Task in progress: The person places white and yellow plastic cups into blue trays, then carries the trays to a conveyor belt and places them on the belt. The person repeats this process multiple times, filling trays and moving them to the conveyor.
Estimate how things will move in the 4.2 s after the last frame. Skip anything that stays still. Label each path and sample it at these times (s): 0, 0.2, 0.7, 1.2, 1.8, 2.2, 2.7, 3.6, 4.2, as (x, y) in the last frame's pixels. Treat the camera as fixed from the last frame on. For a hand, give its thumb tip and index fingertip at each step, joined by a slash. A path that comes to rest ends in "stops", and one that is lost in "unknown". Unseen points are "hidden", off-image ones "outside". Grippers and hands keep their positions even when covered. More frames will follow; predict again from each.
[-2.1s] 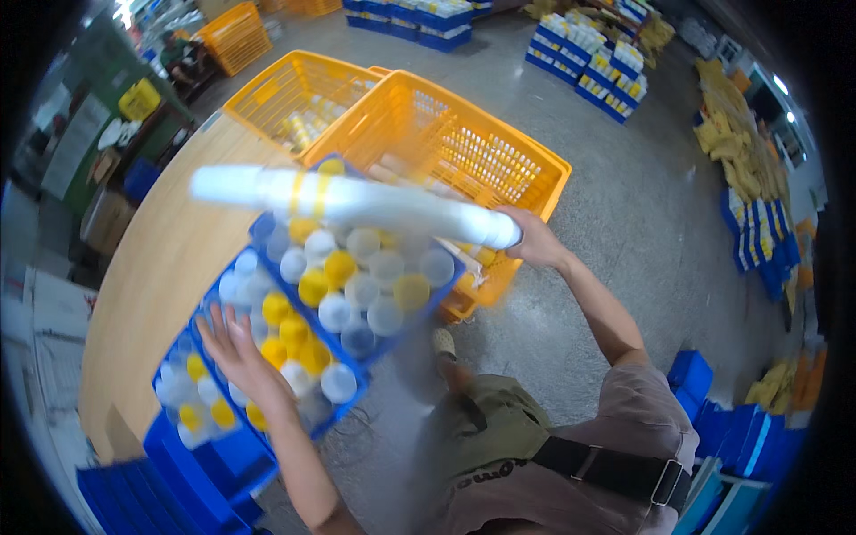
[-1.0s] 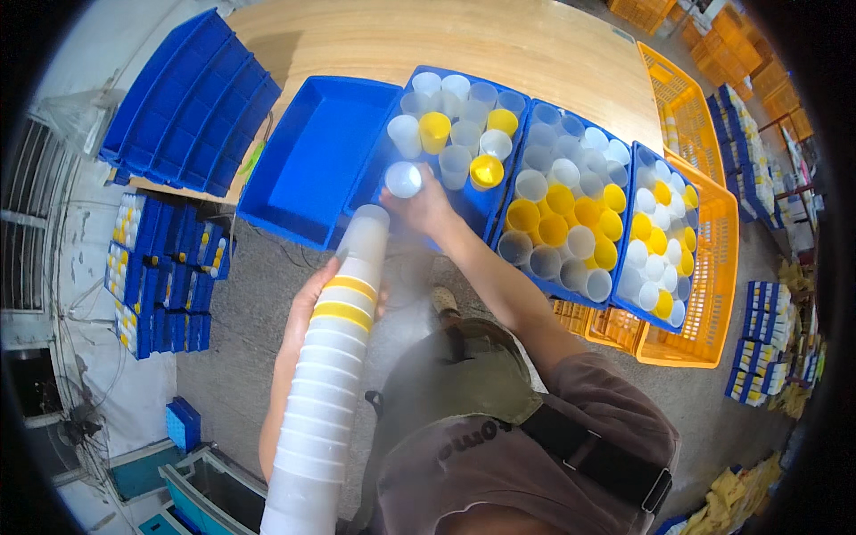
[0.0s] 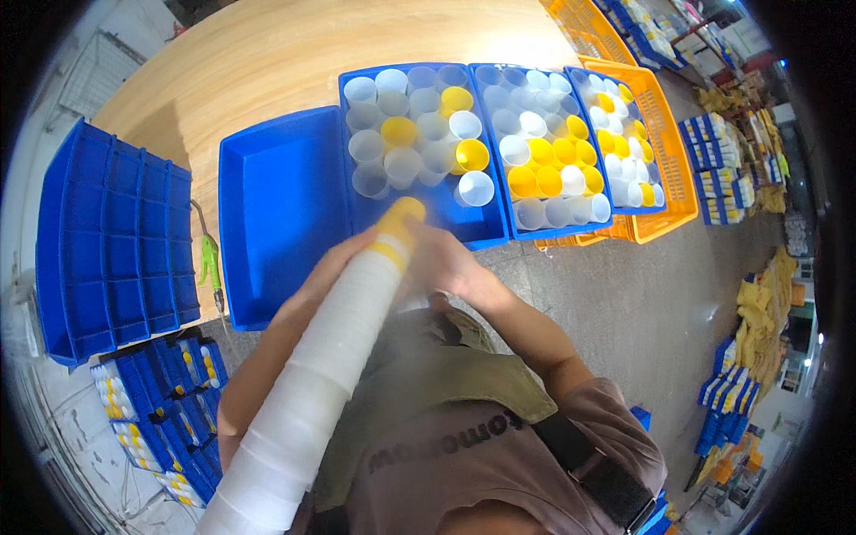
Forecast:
long stack of white and yellow cups: (321, 368) (321, 368) (328, 378) (308, 375) (336, 399) (316, 405) (334, 397) (323, 384) (324, 362)
yellow plastic cup: (405, 211) (397, 210) (444, 190) stops
yellow plastic cup: hidden hidden (386, 235) (398, 233) (372, 204) stops
left hand: (370, 228)/(399, 249) (374, 228)/(395, 245) (373, 251)/(387, 277) (302, 264)/(355, 285) (391, 291)/(408, 306) (338, 298)/(357, 321) (344, 334)/(357, 316) (342, 297)/(358, 299) (341, 262)/(372, 274)
right hand: (417, 216)/(389, 228) (410, 200)/(389, 214) (401, 195)/(375, 211) (395, 195)/(371, 220) (464, 241)/(468, 202) (431, 253)/(430, 204) (411, 234)/(389, 201) (441, 230)/(427, 218) (465, 246)/(466, 224)

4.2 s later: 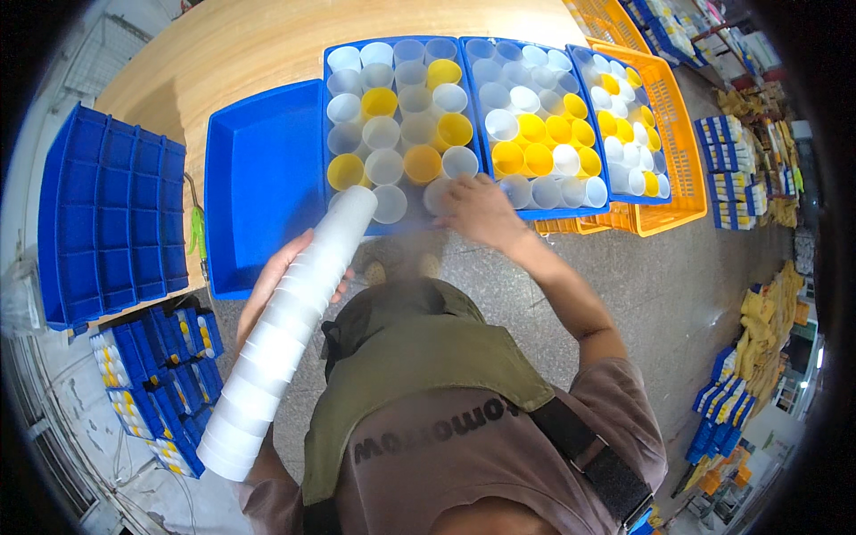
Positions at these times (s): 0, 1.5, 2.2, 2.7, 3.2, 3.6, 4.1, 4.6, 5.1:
long stack of white and yellow cups: (286, 332) (219, 256) (205, 248) (199, 262) (194, 266) (192, 260) (204, 274) (210, 267) (212, 265)
left hand: (306, 232)/(341, 246) (221, 173)/(264, 176) (207, 166)/(234, 174) (208, 196)/(228, 213) (197, 205)/(229, 214) (184, 210)/(221, 217) (194, 239)/(226, 255) (193, 244)/(229, 255) (194, 254)/(227, 267)
right hand: (444, 222)/(446, 199) (300, 110)/(279, 130) (273, 120)/(253, 138) (241, 166)/(231, 180) (303, 138)/(285, 150) (277, 155)/(260, 174) (238, 185)/(232, 204) (301, 173)/(287, 195) (234, 202)/(232, 221)

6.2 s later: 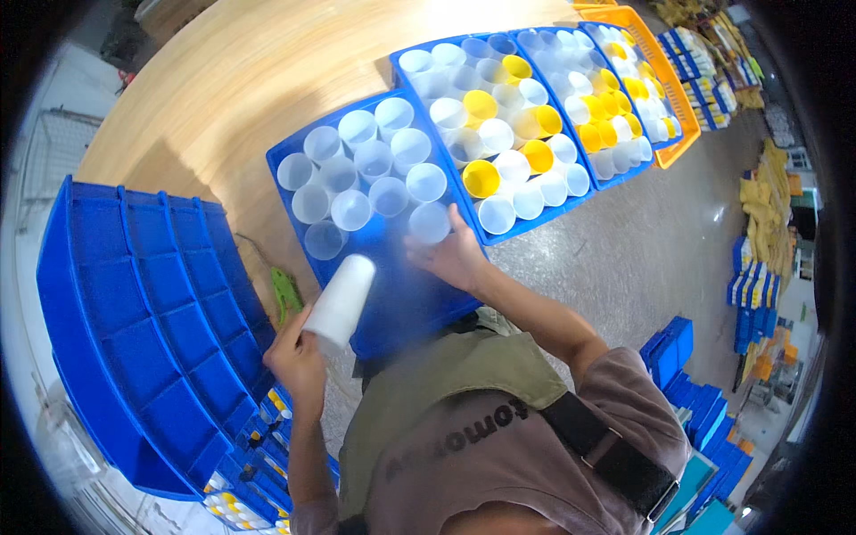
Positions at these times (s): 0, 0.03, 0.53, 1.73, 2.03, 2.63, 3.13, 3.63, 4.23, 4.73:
long stack of white and yellow cups: (340, 304) (346, 298) (362, 271) hidden hidden hidden hidden hidden hidden hidden
long stack of white and yellow cups: hidden hidden hidden (602, 93) (594, 91) (633, 63) (591, 249) (588, 416) (557, 434) (431, 471)
left hand: (308, 328)/(305, 303) (312, 323)/(311, 297) (348, 258)/(350, 246) (633, 152)/(615, 124) (631, 167)/(613, 139) (649, 132)/(629, 102) (535, 270)/(516, 230) (552, 405)/(561, 368) (498, 410)/(499, 372) (400, 382)/(425, 369)
right hand: (443, 209)/(417, 221) (450, 207)/(419, 223) (452, 228)/(434, 240) (621, 141)/(620, 141) (623, 139)/(624, 137) (667, 132)/(668, 119) (676, 256)/(649, 234) (538, 346)/(511, 359) (456, 327)/(446, 351) (411, 325)/(392, 306)

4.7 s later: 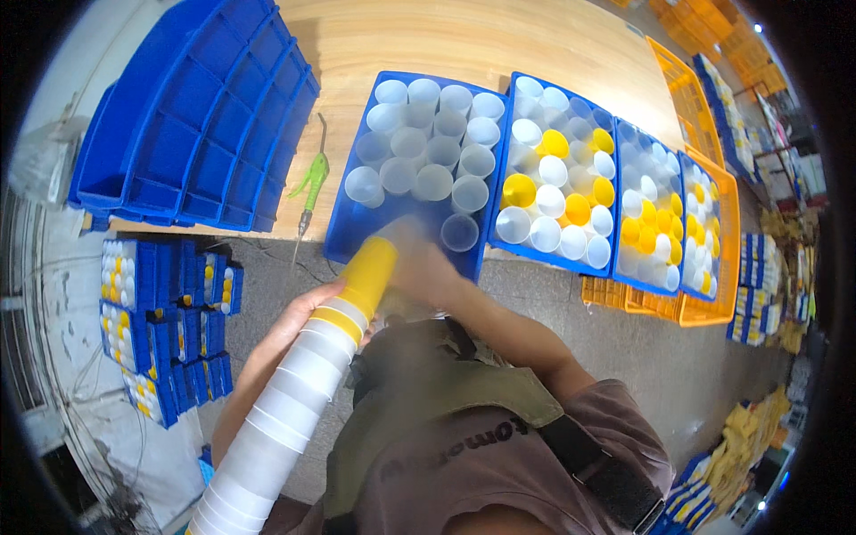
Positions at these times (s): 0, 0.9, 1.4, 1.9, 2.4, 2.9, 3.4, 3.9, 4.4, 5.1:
long stack of white and yellow cups: (297, 391) (219, 348) (235, 366) (226, 351) (213, 354) (206, 358) (280, 306) (590, 163) (606, 149) hidden
blue plastic tray: (419, 174) (419, 174) (419, 174) (419, 174) (419, 174) (419, 174) (419, 174) (424, 173) (417, 189) (378, 451)
green air blow gun: (313, 179) (313, 179) (313, 179) (313, 179) (313, 179) (313, 179) (313, 179) (313, 179) (313, 179) (334, 168)
yellow plastic cup: hidden (389, 227) (391, 209) (391, 209) (391, 209) (391, 209) hidden hidden hidden hidden
yellow plastic cup: hidden hidden (349, 288) (419, 234) (412, 243) (405, 252) hidden hidden hidden hidden
left hand: (340, 280)/(367, 298) (256, 261)/(288, 283) (326, 300)/(337, 296) (279, 307)/(289, 265) (269, 329)/(289, 264) (254, 330)/(281, 262) (269, 160)/(283, 172) (372, 180)/(341, 158) (374, 267)/(371, 266) (398, 500)/(404, 499)
right hand: (384, 261)/(381, 244) (398, 212)/(371, 214) (399, 290)/(390, 254) (403, 261)/(414, 220) (361, 271)/(362, 218) (330, 267)/(316, 232) (351, 245)/(364, 194) (584, 224)/(609, 187) (503, 122)/(503, 100) (325, 162)/(325, 174)

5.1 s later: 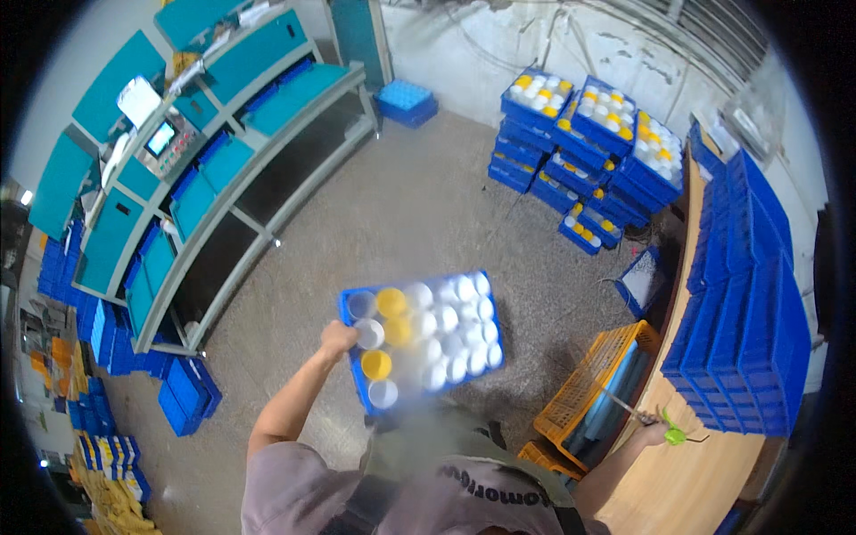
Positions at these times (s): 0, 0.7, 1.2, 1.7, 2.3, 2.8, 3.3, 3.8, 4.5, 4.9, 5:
blue plastic tray: (421, 338) (398, 257) (404, 226) (401, 209) (389, 194) (391, 201) (392, 203) (372, 200) (345, 185) (341, 180) (340, 180)
green air blow gun: (671, 432) (419, 272) (483, 172) (463, 140) (421, 147) (410, 158) (418, 176) (420, 168) (405, 128) stops
left hand: (357, 327)/(350, 328) (358, 280)/(339, 284) (358, 258)/(352, 267) (358, 236)/(352, 250) (357, 211)/(334, 216) (360, 219)/(335, 225) (360, 219)/(344, 228) (337, 231)/(333, 244) (306, 223)/(306, 226) stops
right hand: (668, 413)/(660, 409) (428, 288)/(444, 280) (488, 180)/(502, 178) (469, 144)/(480, 145) (429, 153)/(439, 150) (420, 163)/(424, 156) (432, 184)/(440, 179) (428, 175)/(441, 171) (407, 132)/(421, 134) stops

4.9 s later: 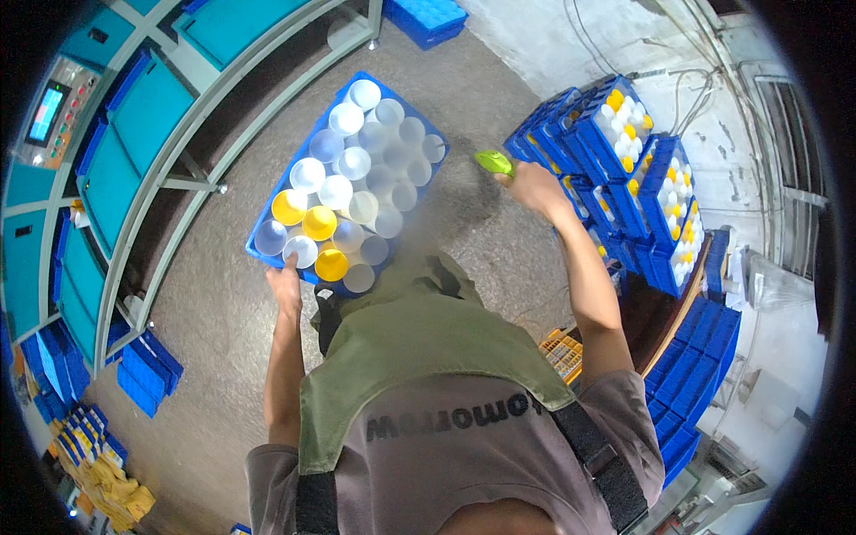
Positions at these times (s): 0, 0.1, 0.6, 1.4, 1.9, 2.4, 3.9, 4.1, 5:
blue plastic tray: (349, 183) (347, 180) (343, 169) (344, 148) (337, 134) (323, 93) (232, 11) (232, 11) hidden
green air blow gun: (494, 163) (487, 160) (486, 144) (460, 176) (455, 173) (402, 106) (454, 192) (469, 261) (378, 481)
left hand: (292, 254)/(291, 250) (291, 253)/(290, 249) (288, 247)/(287, 243) (302, 224)/(303, 236) (299, 194)/(296, 206) (281, 148)/(277, 162) (280, 52)/(288, 61) (361, 111)/(365, 124) unknown
right hand: (494, 177)/(517, 181) (491, 175)/(515, 180) (491, 163)/(509, 168) (472, 186)/(483, 179) (471, 185)/(481, 173) (420, 115)/(431, 106) (451, 218)/(477, 212) (455, 276)/(486, 285) (376, 469)/(379, 472)

